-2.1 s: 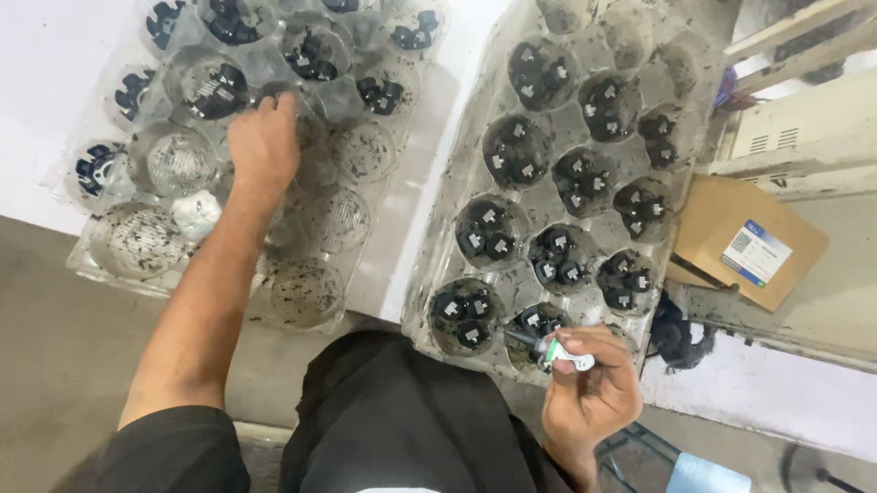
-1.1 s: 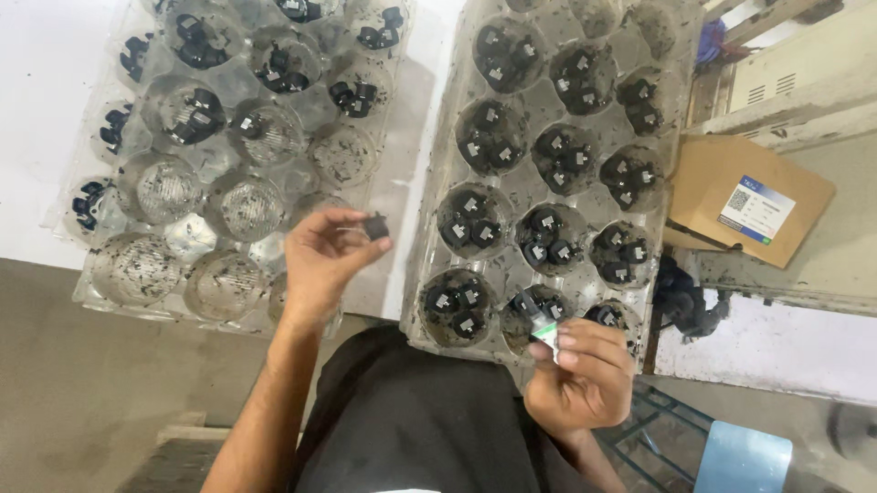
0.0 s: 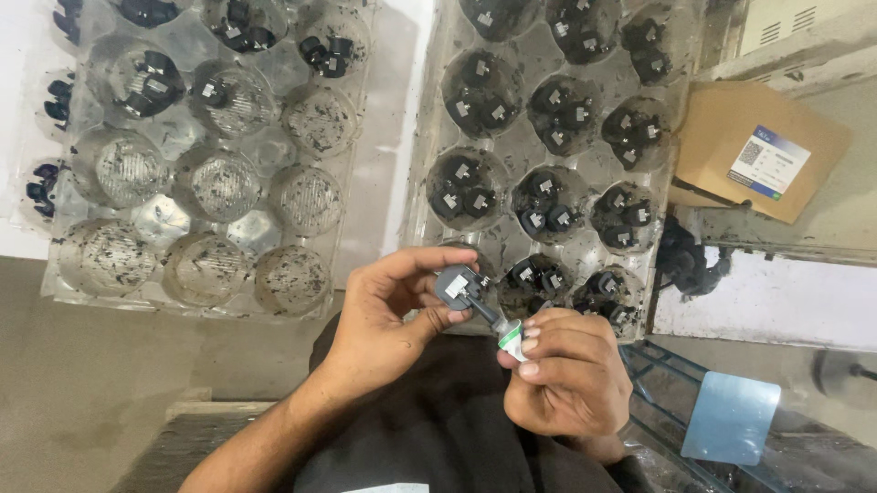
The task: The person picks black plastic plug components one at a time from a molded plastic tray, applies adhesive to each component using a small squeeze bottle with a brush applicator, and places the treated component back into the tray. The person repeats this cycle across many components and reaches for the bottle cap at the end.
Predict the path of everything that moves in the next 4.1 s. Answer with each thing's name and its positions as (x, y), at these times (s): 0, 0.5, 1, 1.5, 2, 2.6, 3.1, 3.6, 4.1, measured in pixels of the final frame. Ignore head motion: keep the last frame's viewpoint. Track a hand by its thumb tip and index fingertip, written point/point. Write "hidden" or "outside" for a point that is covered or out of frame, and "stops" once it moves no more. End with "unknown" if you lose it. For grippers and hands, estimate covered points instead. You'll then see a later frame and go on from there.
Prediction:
small adhesive tube with black nozzle: (510, 337) (511, 342) (522, 342) (533, 342) (530, 329) (648, 320) (705, 306) (720, 286) (698, 280)
black plastic plug component: (458, 286) (458, 287) (471, 293) (478, 308) (479, 300) (524, 226) (680, 38) (653, 43) (667, 42)
left hand: (459, 311)/(469, 259) (460, 313)/(469, 260) (472, 320)/(482, 265) (473, 326)/(497, 289) (467, 311)/(495, 287) (528, 247)/(527, 202) (679, 61)/(666, 31) (641, 55)/(635, 28) outside
right hand: (511, 332)/(533, 357) (510, 339)/(534, 363) (518, 346)/(554, 353) (521, 340)/(557, 349) (520, 324)/(553, 335) (632, 316)/(665, 323) (697, 306)/(724, 309) (710, 290)/(737, 288) (689, 281)/(718, 282)

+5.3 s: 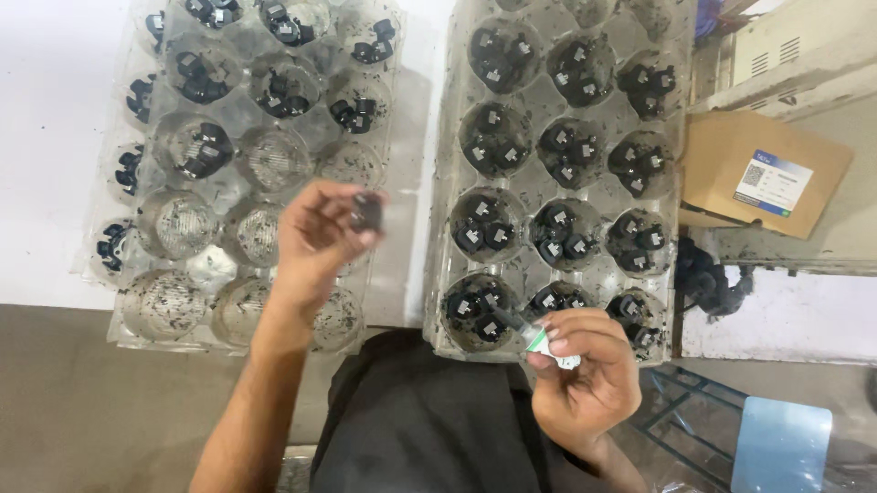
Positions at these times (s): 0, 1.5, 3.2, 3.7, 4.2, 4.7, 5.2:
small adhesive tube with black nozzle: (539, 340) (530, 374) (672, 346) (702, 319) (682, 299) (607, 311) (587, 327)
black plastic plug component: (366, 211) (474, 320) (488, 49) hidden hidden hidden hidden
left hand: (370, 234)/(355, 195) (483, 346)/(483, 287) (483, 72)/(472, 35) unknown
right hand: (529, 340)/(562, 343) (525, 369)/(554, 377) (663, 344)/(695, 352) (696, 320)/(724, 320) (678, 300)/(705, 299) (600, 314)/(631, 310) (590, 341)/(603, 320)

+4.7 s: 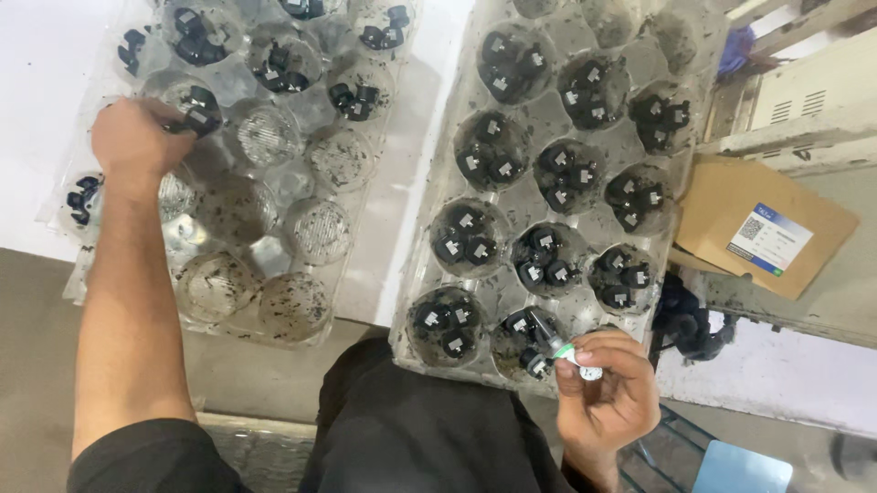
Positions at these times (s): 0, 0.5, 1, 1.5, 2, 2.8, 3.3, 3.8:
small adhesive tube with black nozzle: (565, 352) (539, 366) (502, 335) (483, 412) (478, 409) (498, 423) (477, 423) (472, 420)
black plastic plug component: hidden (155, 103) (373, 299) (426, 369) (430, 372) (436, 345) (422, 361) (424, 361)
left hand: (191, 136)/(176, 118) (180, 103)/(161, 100) (382, 317)/(355, 278) (419, 394)/(440, 337) (414, 392)/(448, 348) (430, 370)/(440, 321) (429, 378)/(433, 333) (422, 381)/(438, 335)
right hand: (557, 354)/(588, 355) (539, 383)/(557, 362) (514, 349)/(520, 322) (479, 413)/(511, 412) (472, 404)/(505, 414) (485, 417)/(518, 423) (468, 422)/(503, 425) (464, 416)/(492, 424)

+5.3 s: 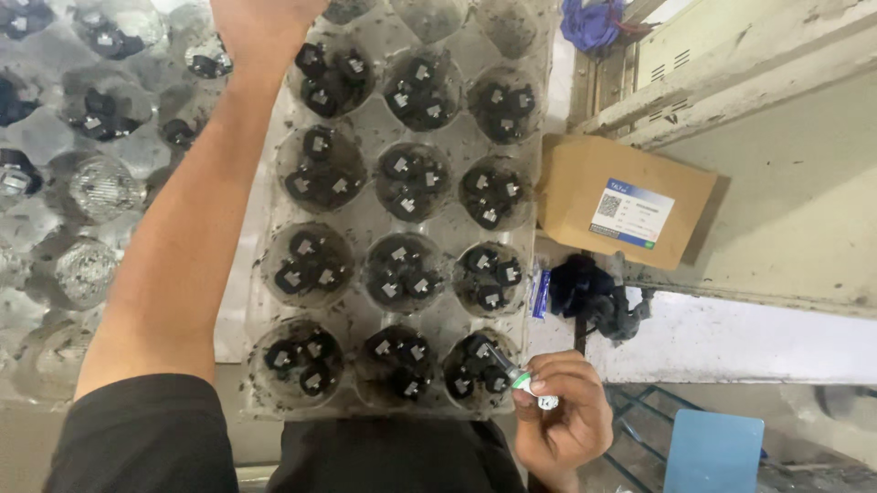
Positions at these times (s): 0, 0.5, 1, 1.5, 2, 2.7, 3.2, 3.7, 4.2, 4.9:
small adhesive tube with black nozzle: (522, 381) (518, 353) (367, 372) (268, 372) (289, 357) (234, 360) (227, 377) (182, 444) stops
black plastic plug component: hidden hidden hidden hidden (23, 168) (119, 306) (141, 350) (156, 406) (170, 414) (163, 413)
right hand: (515, 380)/(539, 381) (510, 353)/(534, 353) (358, 375)/(384, 377) (266, 372)/(286, 364) (295, 362)/(316, 337) (238, 381)/(262, 352) (219, 389)/(247, 373) (187, 430)/(197, 448) (196, 427)/(189, 454) (198, 430)/(192, 448)

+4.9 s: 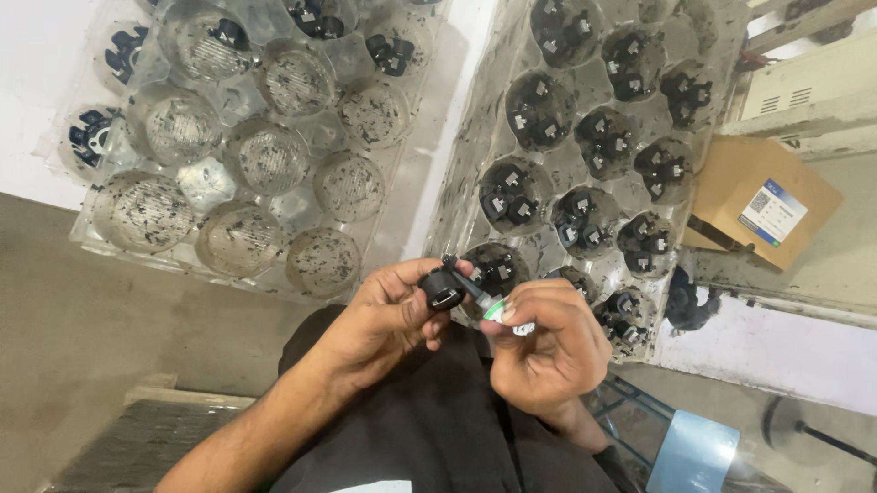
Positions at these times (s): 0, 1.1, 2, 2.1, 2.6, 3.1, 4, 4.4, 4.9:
small adhesive tube with black nozzle: (495, 310) (499, 319) (497, 319) (494, 316) (558, 329) (634, 335) (640, 315) (592, 299) (533, 289)
black plastic plug component: (441, 286) (445, 271) (444, 265) (447, 265) (447, 195) outside outside stops
left hand: (422, 298)/(458, 271) (442, 296)/(454, 242) (449, 295)/(455, 236) (449, 293)/(458, 238) (446, 214)/(442, 172) (540, 6)/outside outside outside (232, 20)/(220, 13)
right hand: (494, 302)/(518, 310) (492, 309)/(521, 318) (491, 310)/(517, 319) (492, 308)/(516, 315) (547, 332)/(583, 333) (622, 335)/(652, 340) (629, 317)/(657, 323) (581, 305)/(612, 305) (525, 290)/(560, 259)

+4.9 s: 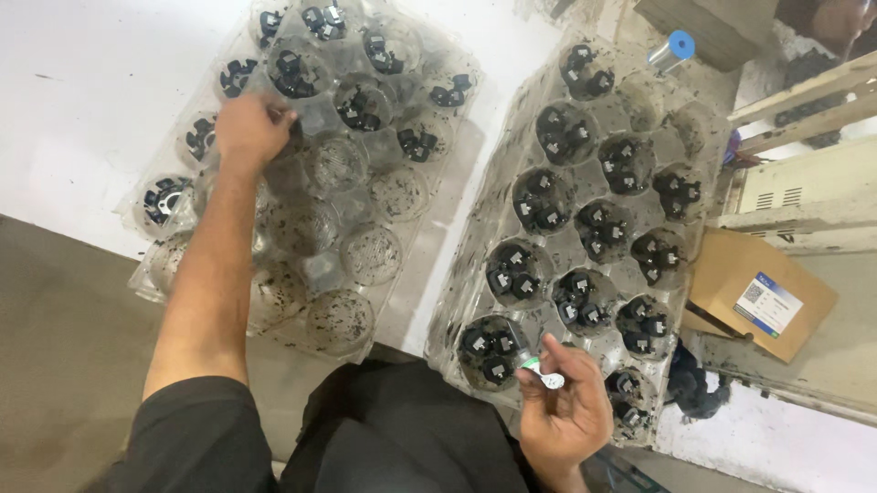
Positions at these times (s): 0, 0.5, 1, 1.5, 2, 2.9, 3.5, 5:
small adhesive tube with black nozzle: (532, 366) (558, 364) (522, 363) (504, 383) (496, 390) (488, 398) (519, 407) (593, 412)
black plastic plug component: (286, 129) (284, 131) (408, 263) (466, 322) (468, 329) (464, 331) (479, 350) (512, 210)
left hand: (291, 116)/(282, 111) (291, 138)/(288, 119) (404, 282)/(397, 232) (455, 336)/(479, 292) (449, 348)/(479, 303) (444, 350)/(474, 309) (468, 370)/(487, 331) (503, 227)/(500, 191)
right hand: (524, 366)/(557, 339) (551, 365)/(572, 358) (510, 363)/(537, 342) (490, 376)/(510, 365) (485, 377)/(499, 373) (476, 389)/(490, 384) (503, 401)/(529, 390) (578, 414)/(598, 402)

